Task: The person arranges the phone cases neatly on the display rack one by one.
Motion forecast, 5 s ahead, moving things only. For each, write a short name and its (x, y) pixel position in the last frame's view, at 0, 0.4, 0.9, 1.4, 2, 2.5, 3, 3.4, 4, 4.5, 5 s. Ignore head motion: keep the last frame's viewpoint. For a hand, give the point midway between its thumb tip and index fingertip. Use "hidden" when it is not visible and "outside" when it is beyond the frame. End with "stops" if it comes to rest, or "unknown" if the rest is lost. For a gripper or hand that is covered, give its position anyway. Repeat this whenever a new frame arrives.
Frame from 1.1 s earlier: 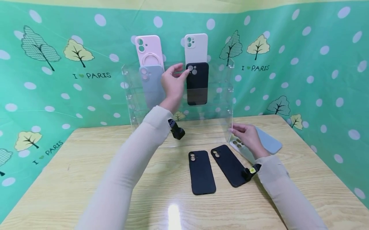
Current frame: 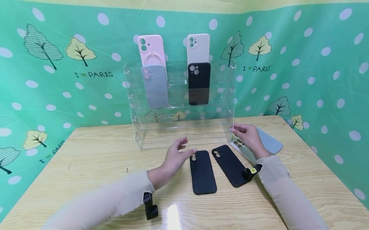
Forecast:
black phone case with vertical lens holes: (203, 172) (203, 172) (203, 172) (203, 172) (203, 172) (199, 170) (188, 163) (174, 141) (154, 94) (152, 93) (154, 104)
left hand: (189, 144) (192, 158) (196, 162) (197, 162) (199, 158) (192, 152) (178, 142) (161, 121) (136, 76) (134, 75) (139, 86)

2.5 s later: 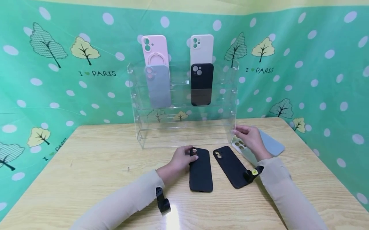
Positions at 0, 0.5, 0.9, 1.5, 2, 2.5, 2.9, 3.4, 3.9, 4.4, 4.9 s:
black phone case with vertical lens holes: (201, 170) (189, 163) (176, 141) (157, 94) (155, 93) (157, 103) (158, 106) (158, 109) stops
left hand: (193, 153) (180, 142) (163, 121) (140, 76) (138, 75) (142, 86) (143, 89) (144, 92) (143, 92) (133, 105) (131, 125)
right hand: (232, 128) (232, 128) (232, 128) (231, 128) (232, 129) (231, 129) (232, 129) (232, 128) (232, 129) (232, 128) (244, 123)

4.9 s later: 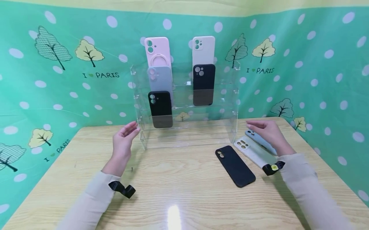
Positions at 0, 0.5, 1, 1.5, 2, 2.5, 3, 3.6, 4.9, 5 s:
light blue phone case: (262, 142) (262, 142) (262, 142) (262, 139) (263, 139) (265, 139) (260, 123) (227, 101) (202, 102) (202, 103)
left hand: (134, 126) (139, 132) stops
right hand: (246, 123) (258, 130) (260, 135) (262, 136) (263, 133) (266, 127) (265, 114) (237, 93) (209, 96) (209, 97)

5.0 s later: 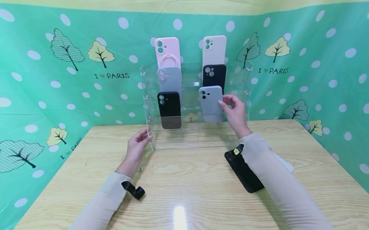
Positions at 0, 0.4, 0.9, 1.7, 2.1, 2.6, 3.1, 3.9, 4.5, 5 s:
cream white phone case: (284, 165) (284, 165) (284, 165) (284, 165) (284, 165) (262, 159) (261, 159) (268, 146) (227, 134) (195, 128)
right hand: (219, 98) (221, 101) (223, 103) (249, 136) (259, 149) (263, 153) (263, 151) (273, 134) (251, 126) (209, 124)

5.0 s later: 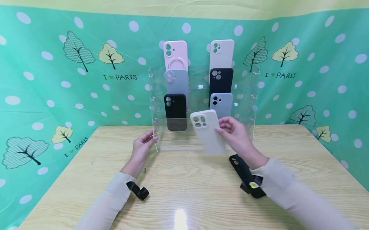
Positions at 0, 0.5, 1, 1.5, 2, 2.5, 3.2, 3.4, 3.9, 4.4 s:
cream white phone case: (208, 132) (185, 124) (171, 125) (171, 133) (174, 132) (175, 132) (175, 135) (173, 135) stops
right hand: (215, 126) (193, 120) (178, 125) (176, 130) (180, 130) (181, 131) (182, 136) (179, 134) (182, 129) (181, 131)

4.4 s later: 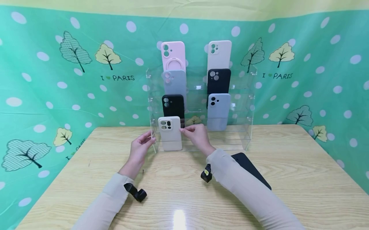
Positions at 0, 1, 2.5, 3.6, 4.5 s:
black phone case with vertical lens holes: (252, 169) (252, 169) (244, 170) (223, 121) (222, 130)
right hand: (179, 131) (234, 156) (237, 151) (229, 111) (228, 121)

